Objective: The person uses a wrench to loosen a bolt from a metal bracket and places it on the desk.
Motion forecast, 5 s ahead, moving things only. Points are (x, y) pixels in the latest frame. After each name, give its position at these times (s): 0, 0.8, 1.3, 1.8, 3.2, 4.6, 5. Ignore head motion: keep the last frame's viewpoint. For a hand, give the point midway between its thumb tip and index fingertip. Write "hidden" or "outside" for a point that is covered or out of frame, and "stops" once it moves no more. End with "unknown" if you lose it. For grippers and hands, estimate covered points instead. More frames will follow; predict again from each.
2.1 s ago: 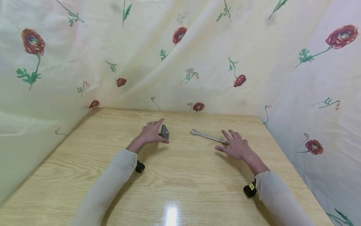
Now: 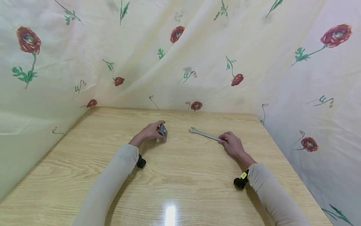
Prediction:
square metal bracket: (162, 131) (162, 131) (162, 132) (163, 130) (168, 120) (172, 124) (173, 127)
silver combination wrench: (213, 137) (214, 137) (216, 137) (211, 129) (199, 127) (201, 129) (201, 130)
silver hex bolt: (164, 131) (164, 132) (165, 132) (165, 130) (171, 119) (174, 122) (175, 126)
left hand: (171, 130) (170, 133) (171, 134) (171, 132) (178, 119) (181, 125) (182, 129)
right hand: (225, 139) (226, 139) (226, 137) (222, 130) (213, 129) stops

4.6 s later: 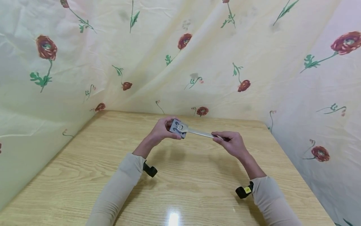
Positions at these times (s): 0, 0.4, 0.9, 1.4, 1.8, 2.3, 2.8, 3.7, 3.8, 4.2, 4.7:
square metal bracket: (177, 128) (178, 132) (181, 140) (183, 140) (182, 140) (180, 133) (179, 130) (180, 132) (180, 132) (179, 131) (179, 129)
silver combination wrench: (206, 134) (206, 136) (208, 136) (208, 133) (210, 132) (219, 131) (213, 135) (211, 136) stops
silver hex bolt: (180, 127) (181, 131) (183, 138) (185, 139) (184, 138) (181, 132) (180, 128) (181, 130) (182, 130) (181, 129) (181, 127)
left hand: (186, 129) (187, 134) (190, 141) (193, 143) (191, 142) (188, 135) (188, 131) (188, 133) (189, 133) (188, 132) (187, 130)
right hand: (219, 137) (220, 137) (223, 135) (223, 130) (225, 128) (234, 131) (229, 137) (227, 139) stops

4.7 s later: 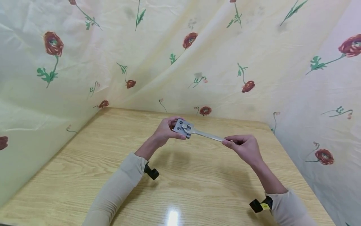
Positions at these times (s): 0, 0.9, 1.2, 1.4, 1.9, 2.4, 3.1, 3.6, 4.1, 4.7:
silver combination wrench: (214, 137) (210, 138) (210, 138) (211, 135) (211, 129) (210, 125) (219, 122) (217, 128) (216, 133) (215, 137)
right hand: (230, 141) (223, 143) (224, 141) (225, 138) (225, 130) (222, 125) (233, 123) (230, 130) (228, 136) (227, 141)

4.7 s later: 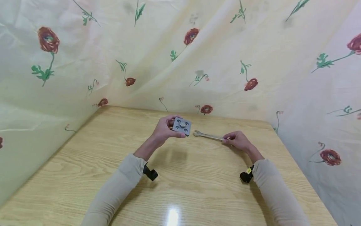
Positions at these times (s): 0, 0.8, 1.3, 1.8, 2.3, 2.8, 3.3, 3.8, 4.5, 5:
silver combination wrench: (217, 137) (220, 140) (223, 143) (226, 145) stops
silver hex bolt: (183, 124) (183, 124) (183, 125) (183, 125) (185, 127) (187, 129) hidden hidden (187, 130) (188, 130)
left hand: (190, 127) (190, 127) (190, 127) (190, 127) (191, 130) (194, 131) stops
right hand: (229, 141) (232, 142) (236, 146) (236, 143) unknown

